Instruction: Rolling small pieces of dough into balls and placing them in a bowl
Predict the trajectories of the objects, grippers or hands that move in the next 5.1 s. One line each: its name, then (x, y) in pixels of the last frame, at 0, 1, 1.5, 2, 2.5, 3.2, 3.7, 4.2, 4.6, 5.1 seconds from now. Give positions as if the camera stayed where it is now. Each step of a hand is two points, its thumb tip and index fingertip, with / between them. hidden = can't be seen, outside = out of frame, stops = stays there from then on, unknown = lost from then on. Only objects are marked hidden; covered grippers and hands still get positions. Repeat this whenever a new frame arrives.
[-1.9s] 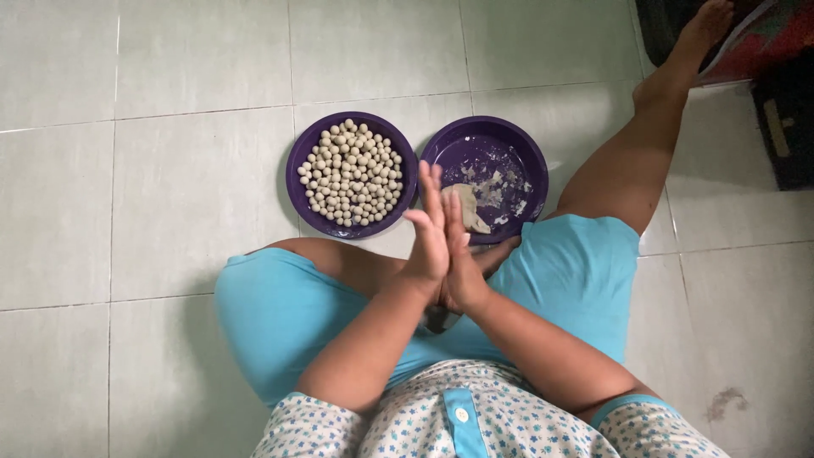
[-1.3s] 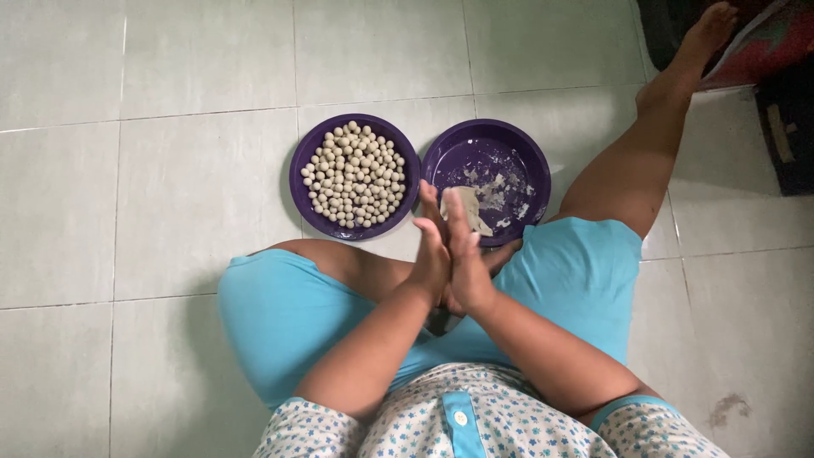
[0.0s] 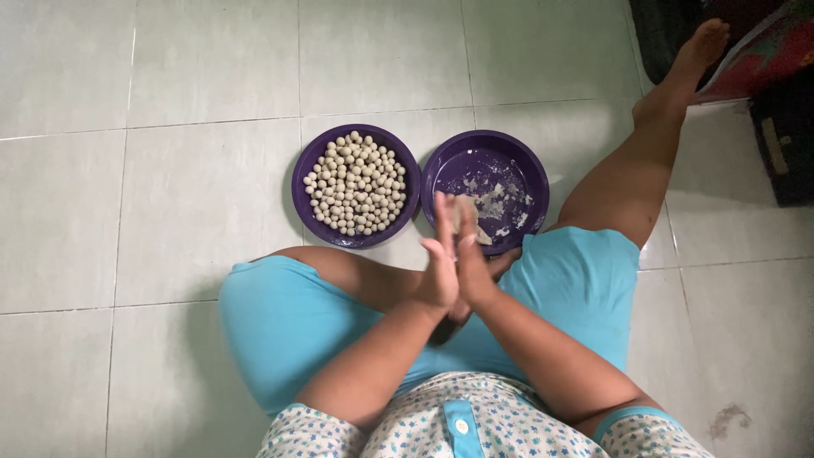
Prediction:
right hand: (513, 215)/(487, 188) (475, 223)/(470, 187) (480, 222)/(469, 190) (481, 217)/(479, 186) (494, 215)/(488, 189) (478, 228)/(471, 200) (478, 225)/(467, 195) unknown

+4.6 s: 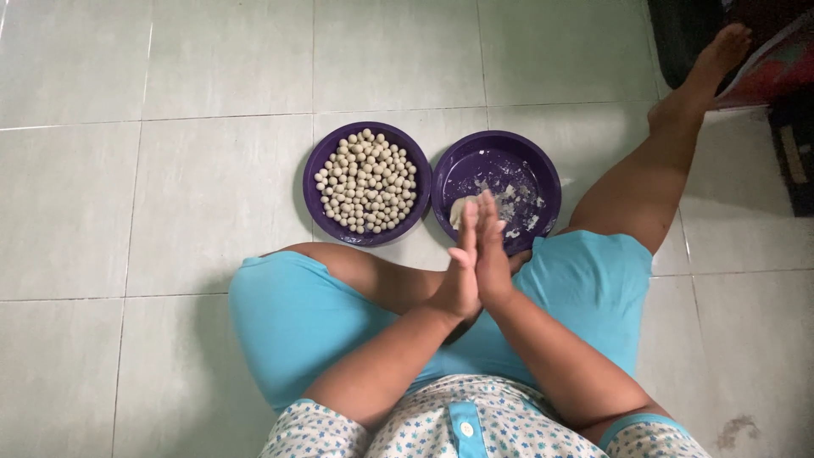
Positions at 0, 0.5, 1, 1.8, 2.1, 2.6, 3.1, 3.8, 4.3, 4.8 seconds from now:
left hand: (453, 246)/(469, 199) (470, 238)/(473, 200) (452, 243)/(465, 200) (419, 222)/(435, 182) (452, 233)/(472, 192) (424, 233)/(453, 190) (431, 238)/(465, 188) (410, 217)/(435, 176) (424, 211)/(430, 178) (421, 208)/(414, 190)

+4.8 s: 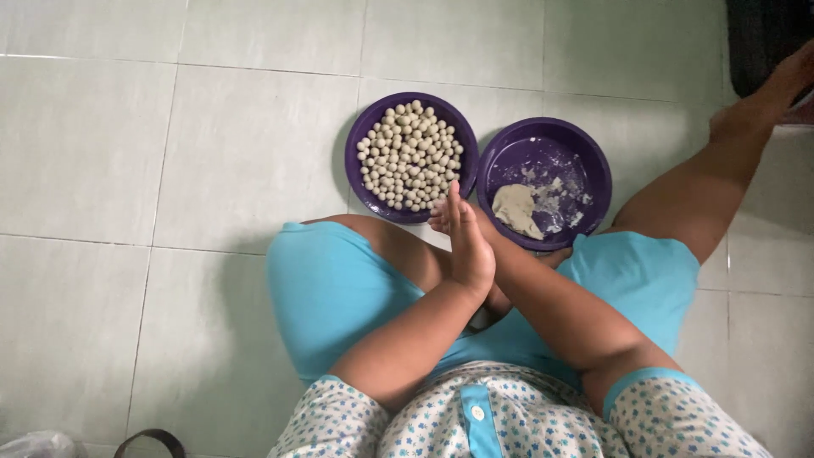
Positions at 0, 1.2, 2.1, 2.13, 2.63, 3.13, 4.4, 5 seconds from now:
large lump of dough: (515, 209) (519, 207) (513, 206) (512, 206) (514, 204) (541, 208) stops
small piece of dough: hidden hidden hidden hidden (538, 226) (494, 228) hidden hidden
left hand: (462, 198)/(454, 178) (521, 242)/(509, 215) (505, 253)/(513, 228) (506, 253)/(513, 228) (505, 252)/(514, 222) (477, 176)/(515, 173) (493, 223)/(519, 173) (480, 214)/(504, 173)
right hand: (457, 213)/(465, 190) (526, 234)/(538, 230) (529, 235)/(532, 237) (529, 236)/(532, 237) (541, 229)/(540, 227) (501, 227)/(495, 220) (564, 211)/(552, 173) (553, 232)/(542, 191)

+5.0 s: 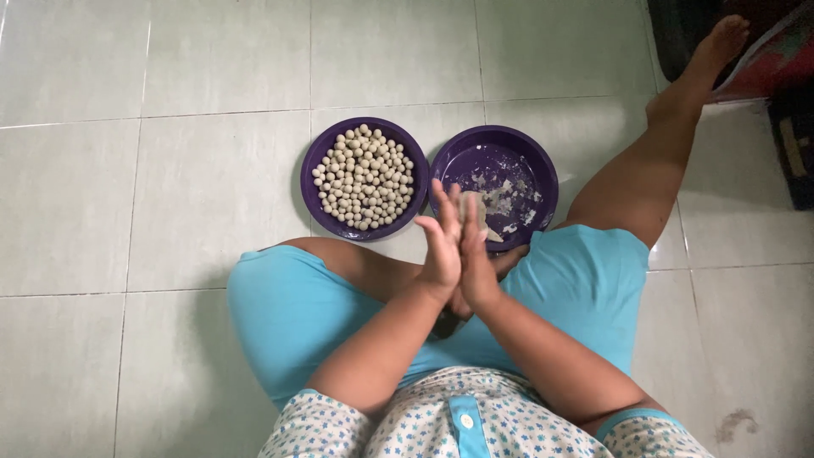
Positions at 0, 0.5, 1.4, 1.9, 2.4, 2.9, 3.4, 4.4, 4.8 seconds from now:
left hand: (421, 221)/(442, 180) (405, 225)/(442, 179) (424, 248)/(453, 186) (422, 257)/(423, 197) (417, 251)/(427, 193) (419, 247)/(438, 194) (424, 257)/(450, 200) (415, 237)/(432, 193) (416, 240)/(435, 194)
right hand: (488, 229)/(477, 192) (506, 221)/(498, 184) (512, 233)/(488, 179) (503, 228)/(488, 183) (501, 225)/(490, 185) (491, 221)/(489, 186) (474, 242)/(462, 201) (496, 219)/(486, 184) (507, 221)/(483, 177)

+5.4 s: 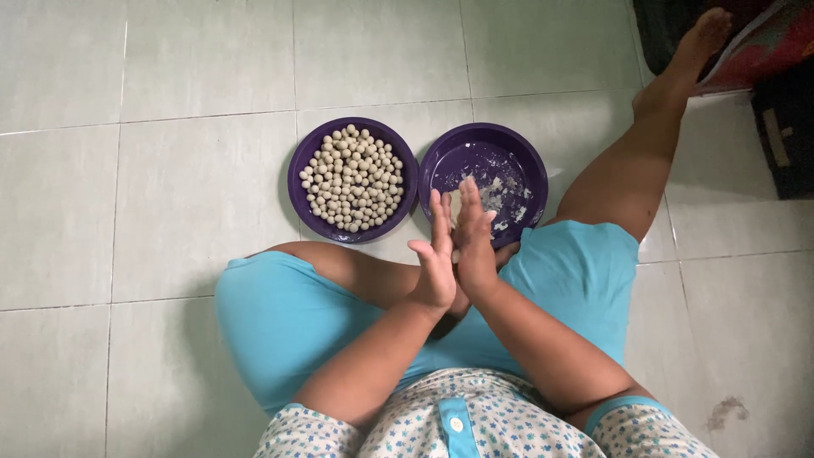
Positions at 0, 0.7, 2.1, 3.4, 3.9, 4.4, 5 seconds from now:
left hand: (409, 244)/(433, 194) (397, 240)/(421, 189) (430, 240)/(444, 197) (404, 226)/(416, 190) (408, 227)/(420, 190) (404, 224)/(416, 188) (410, 229)/(423, 192)
right hand: (510, 229)/(481, 189) (493, 243)/(463, 210) (494, 220)/(462, 202) (469, 227)/(440, 222) (465, 225)/(438, 224) (458, 224)/(432, 226) (456, 220)/(433, 225)

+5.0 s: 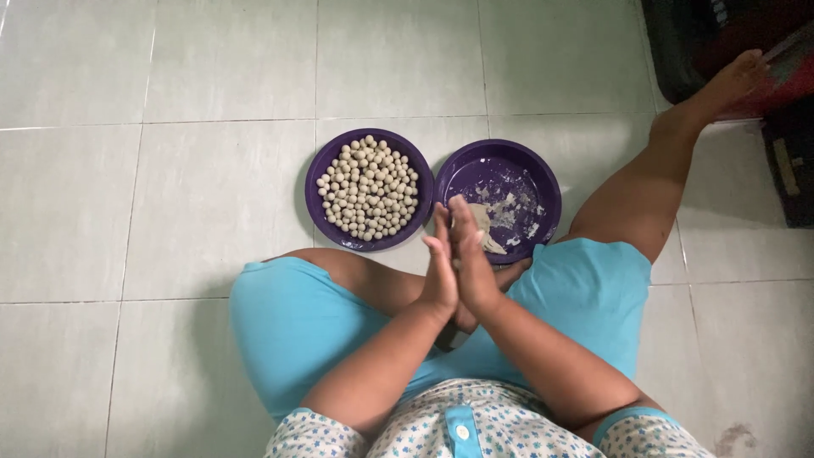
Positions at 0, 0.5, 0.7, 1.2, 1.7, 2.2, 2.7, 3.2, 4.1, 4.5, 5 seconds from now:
small piece of dough: hidden hidden hidden hidden hidden hidden hidden hidden (485, 231) (451, 253) (452, 245)
left hand: (426, 236)/(438, 201) (399, 224)/(415, 200) (395, 220)/(404, 209) (400, 220)/(411, 216) (418, 219)/(421, 216) (457, 228)/(447, 218) (476, 274)/(471, 251) (475, 272)/(471, 247) (471, 228)/(478, 213) (421, 203)/(465, 198) (408, 207)/(470, 195)
right hand: (468, 230)/(444, 234) (461, 222)/(444, 228) (449, 220)/(446, 219) (448, 199)/(448, 192) (513, 220)/(517, 218) (491, 240)/(500, 234) (491, 241)/(494, 242) (502, 246)/(507, 249) (491, 231)/(488, 221) (454, 251)/(449, 246) (459, 244)/(456, 247)

